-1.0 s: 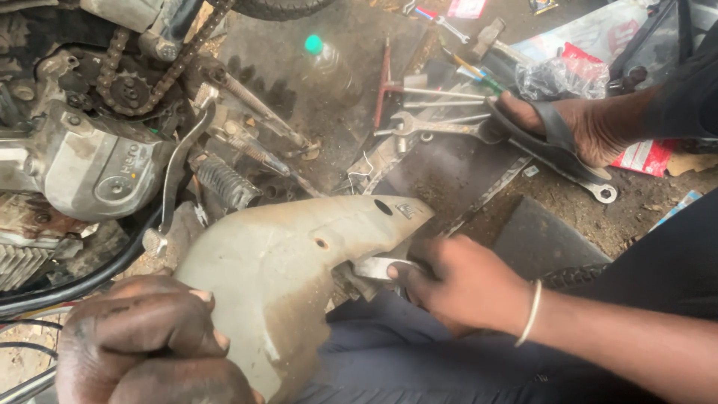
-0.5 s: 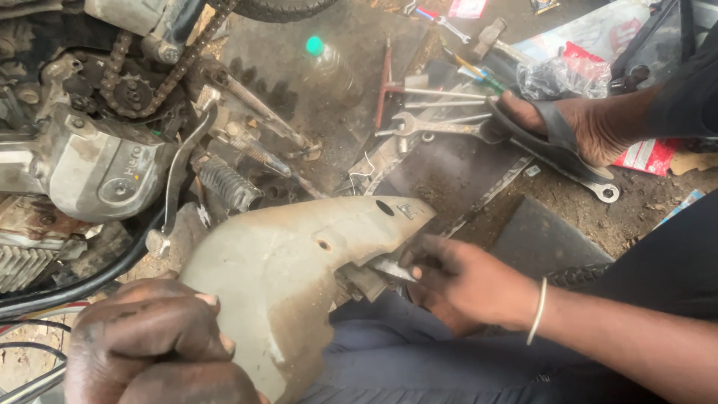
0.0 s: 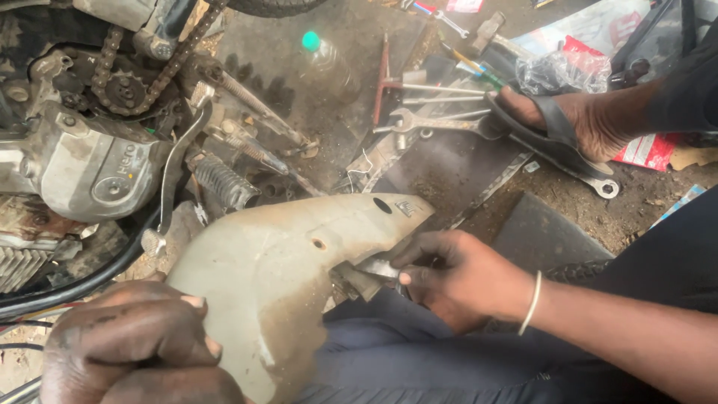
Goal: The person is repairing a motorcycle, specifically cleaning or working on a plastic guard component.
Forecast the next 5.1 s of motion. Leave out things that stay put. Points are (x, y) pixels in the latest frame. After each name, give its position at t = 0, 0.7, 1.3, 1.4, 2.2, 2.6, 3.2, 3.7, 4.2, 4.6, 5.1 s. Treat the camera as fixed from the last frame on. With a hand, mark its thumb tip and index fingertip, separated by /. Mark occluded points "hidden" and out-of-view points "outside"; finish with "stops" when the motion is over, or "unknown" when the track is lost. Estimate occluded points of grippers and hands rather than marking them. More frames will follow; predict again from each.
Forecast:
grey plastic guard cover: (283, 269) (264, 268) (276, 266) (279, 268) (279, 270) (277, 268) (279, 268) (276, 269) (276, 270) (274, 269) (276, 284)
flat metal scraper blade: (387, 270) (387, 266) (386, 263) (388, 263) (379, 266) (381, 263) (386, 259) (382, 262) (385, 259) (381, 264) (419, 290)
left hand: (234, 403)/(216, 381) (208, 401)/(194, 375) (244, 386)/(212, 366) (238, 378)/(205, 361) (247, 377)/(209, 364) (244, 368)/(205, 366) (270, 391)/(217, 364) (274, 386)/(224, 370) outside/(227, 379) (268, 391)/(212, 356) (248, 274)/(199, 241)
right hand: (403, 281)/(396, 271) (404, 278)/(397, 269) (399, 274)/(395, 266) (400, 275)/(395, 267) (395, 278)/(393, 267) (395, 278)/(391, 264) (397, 275)/(393, 261) (394, 277)/(390, 261) (399, 272)/(391, 256) (397, 274)/(386, 263) (457, 315)/(442, 284)

